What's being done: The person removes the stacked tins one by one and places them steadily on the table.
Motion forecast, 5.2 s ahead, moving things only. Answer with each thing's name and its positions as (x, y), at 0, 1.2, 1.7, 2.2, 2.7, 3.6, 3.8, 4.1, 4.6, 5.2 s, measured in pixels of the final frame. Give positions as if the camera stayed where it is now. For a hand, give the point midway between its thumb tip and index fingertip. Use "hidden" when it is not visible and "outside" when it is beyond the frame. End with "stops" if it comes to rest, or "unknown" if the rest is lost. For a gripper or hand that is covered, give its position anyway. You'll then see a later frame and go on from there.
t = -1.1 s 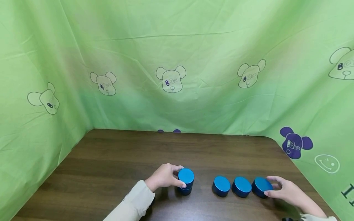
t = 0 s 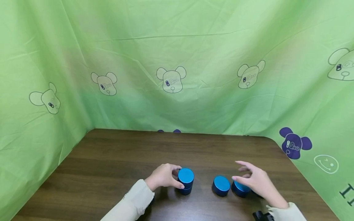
round blue metal tin: (186, 178) (186, 178) (185, 178) (189, 178) (200, 174) (211, 165) (216, 164) (220, 164) (225, 162) (244, 164)
right hand: (243, 170) (194, 175) (193, 176) (197, 176) (208, 172) (220, 164) (224, 163) (228, 163) (234, 161) (252, 162)

